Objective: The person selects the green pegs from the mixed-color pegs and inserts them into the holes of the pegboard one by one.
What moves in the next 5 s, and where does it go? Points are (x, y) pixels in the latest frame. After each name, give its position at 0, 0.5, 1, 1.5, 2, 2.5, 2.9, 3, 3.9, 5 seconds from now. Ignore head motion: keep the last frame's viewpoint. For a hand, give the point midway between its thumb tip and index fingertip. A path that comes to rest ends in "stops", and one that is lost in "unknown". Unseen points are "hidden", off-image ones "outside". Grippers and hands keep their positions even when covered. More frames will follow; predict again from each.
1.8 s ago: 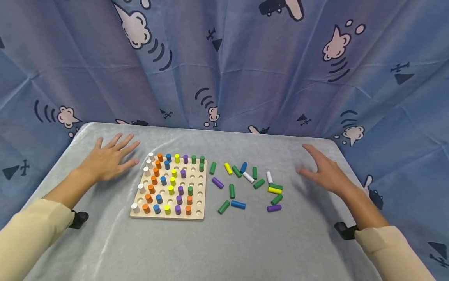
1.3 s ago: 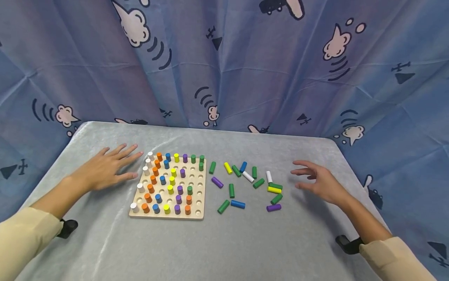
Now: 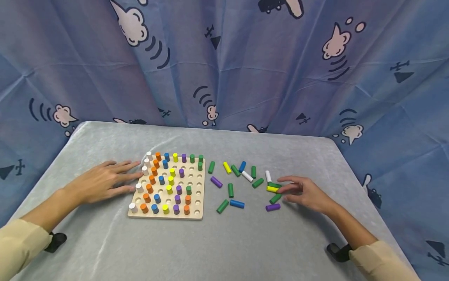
green peg: (275, 198) (275, 198) (275, 199) (275, 198) (273, 194) (268, 194) (265, 193) (265, 193) (231, 191) (199, 207)
right hand: (287, 189) (285, 190) (284, 192) (282, 194) (281, 190) (275, 188) (270, 188) (269, 189) (237, 185) (204, 202)

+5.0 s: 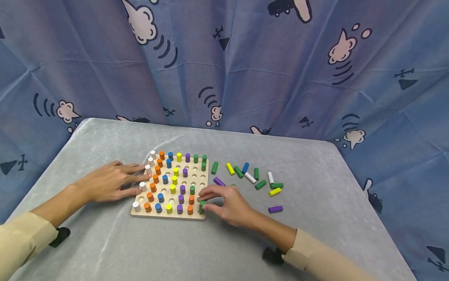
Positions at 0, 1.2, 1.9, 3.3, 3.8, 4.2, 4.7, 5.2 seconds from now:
green peg: (277, 185) (277, 185) (277, 185) (277, 185) (277, 185) (278, 184) (274, 183) (262, 183)
right hand: (208, 203) (205, 209) (238, 187) (287, 183) (287, 182) (288, 181) (283, 178) (271, 178)

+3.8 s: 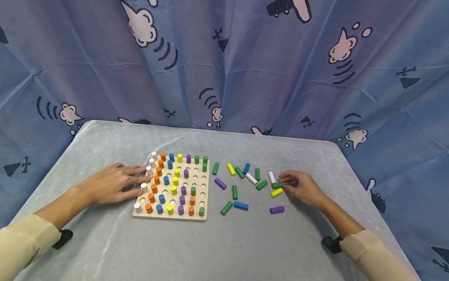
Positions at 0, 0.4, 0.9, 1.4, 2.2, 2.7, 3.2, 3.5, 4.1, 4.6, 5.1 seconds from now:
green peg: (278, 185) (279, 184) (275, 184) (263, 183) (236, 185) (218, 190) (206, 195) (202, 199) stops
right hand: (288, 183) (290, 182) (284, 179) (272, 178) (245, 177) (224, 182) (211, 191) (206, 194) (206, 196) (213, 192) (251, 181)

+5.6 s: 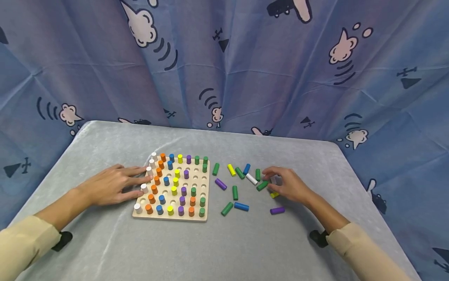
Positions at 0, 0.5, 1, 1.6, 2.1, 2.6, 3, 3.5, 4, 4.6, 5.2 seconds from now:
green peg: (262, 186) (262, 185) (262, 185) (254, 187) (249, 185) (241, 184) (228, 181) (213, 185) (204, 190) stops
right hand: (272, 180) (271, 181) (271, 179) (263, 181) (255, 181) (245, 180) (233, 177) (218, 180) (210, 187) (209, 190) (241, 172)

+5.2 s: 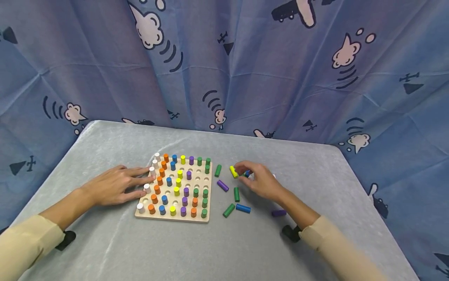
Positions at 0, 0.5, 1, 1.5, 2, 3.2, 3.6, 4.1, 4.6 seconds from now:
green peg: (260, 177) (260, 177) (260, 176) (260, 175) (261, 177) (260, 175) (257, 175) (245, 174) (225, 179)
right hand: (243, 173) (265, 171) (268, 174) (270, 175) (270, 175) (267, 171) (263, 170) (251, 169) (231, 175)

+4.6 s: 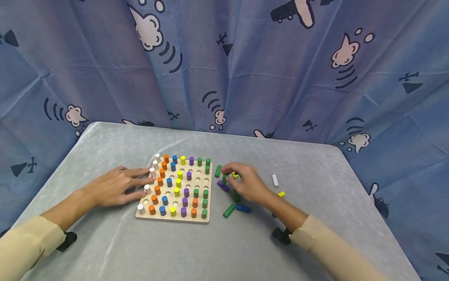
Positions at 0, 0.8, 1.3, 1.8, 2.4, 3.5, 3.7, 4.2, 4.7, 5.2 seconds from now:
green peg: (224, 179) (206, 184) stops
right hand: (231, 175) (212, 180) (211, 184) (223, 180) (247, 183) (249, 176) (249, 176) (248, 176) (250, 174) (251, 174)

